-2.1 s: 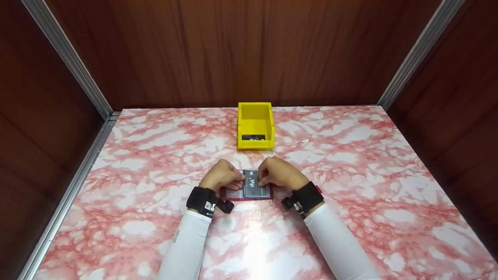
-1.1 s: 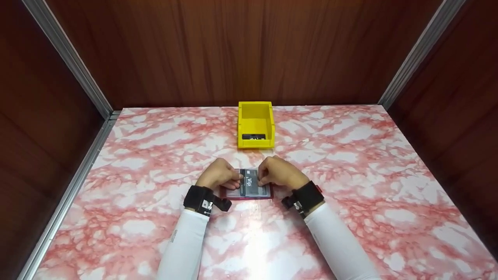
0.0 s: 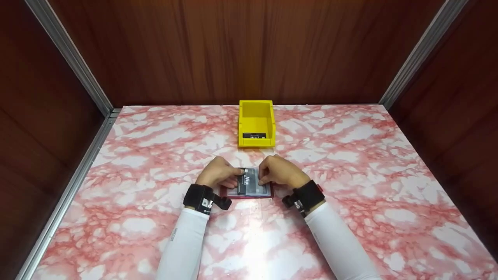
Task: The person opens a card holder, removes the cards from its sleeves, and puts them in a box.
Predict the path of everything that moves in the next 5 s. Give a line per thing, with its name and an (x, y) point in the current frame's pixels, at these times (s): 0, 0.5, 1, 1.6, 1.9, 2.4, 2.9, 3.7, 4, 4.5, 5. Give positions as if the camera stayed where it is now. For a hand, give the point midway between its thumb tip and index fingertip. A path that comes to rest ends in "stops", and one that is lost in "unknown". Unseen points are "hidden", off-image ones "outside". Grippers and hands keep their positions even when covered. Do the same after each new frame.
black VIP card: (247, 181) (246, 181) (246, 181) (242, 180) (239, 180) (239, 180) (235, 176) (234, 175) (232, 170) (236, 157) (250, 136)
left hand: (244, 172) (246, 175) (245, 177) (239, 175) (237, 174) (237, 174) (233, 170) (233, 168) (233, 161) (237, 147) (250, 128)

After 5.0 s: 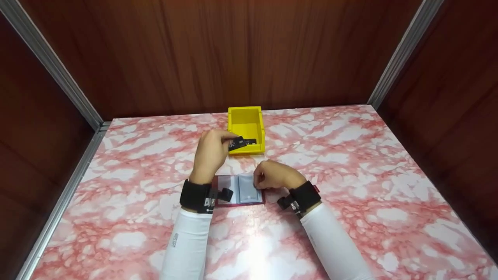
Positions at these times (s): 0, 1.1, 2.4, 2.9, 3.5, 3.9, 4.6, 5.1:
black VIP card: (237, 143) (250, 126) (253, 140) (245, 139) stops
left hand: (237, 135) (252, 118) (253, 133) (252, 126) (236, 147) (231, 183) stops

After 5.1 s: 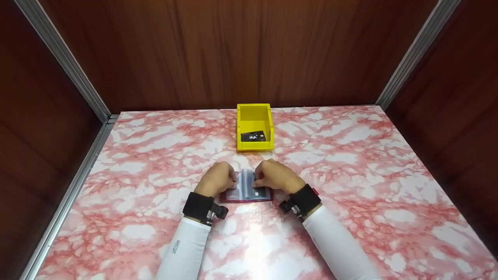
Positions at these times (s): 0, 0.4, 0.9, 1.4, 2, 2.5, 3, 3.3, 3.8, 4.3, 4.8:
left hand: (239, 182) (237, 181) (228, 173) (230, 169) (249, 169) (247, 181) stops
right hand: (260, 183) (254, 183) (244, 180) (244, 189) (268, 175) (267, 183) stops

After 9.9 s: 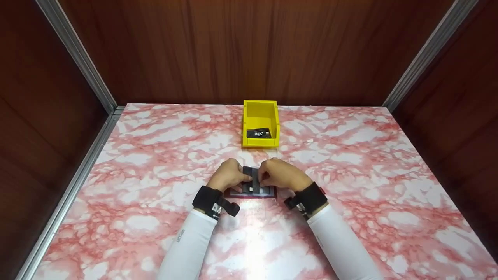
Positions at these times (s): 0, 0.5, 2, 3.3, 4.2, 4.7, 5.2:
plain black card with chip: (251, 180) (249, 179) (238, 171) (265, 129) (268, 134) (268, 136) (260, 134)
left hand: (250, 177) (249, 176) (241, 162) (269, 122) (270, 128) (268, 129) (264, 129)

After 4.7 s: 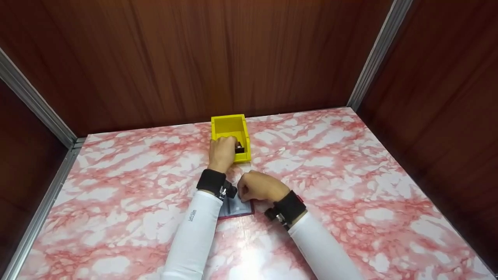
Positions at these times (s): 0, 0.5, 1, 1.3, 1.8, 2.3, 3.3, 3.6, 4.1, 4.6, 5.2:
left hand: (238, 144) (234, 145) (218, 156) (213, 174) (219, 195) (218, 197) (218, 197) (219, 196) (207, 191) (205, 190) (217, 190)
right hand: (246, 197) (247, 198) (246, 197) (246, 198) (249, 194) (247, 195) (236, 191) (236, 188) (231, 190) (227, 204) (240, 195)

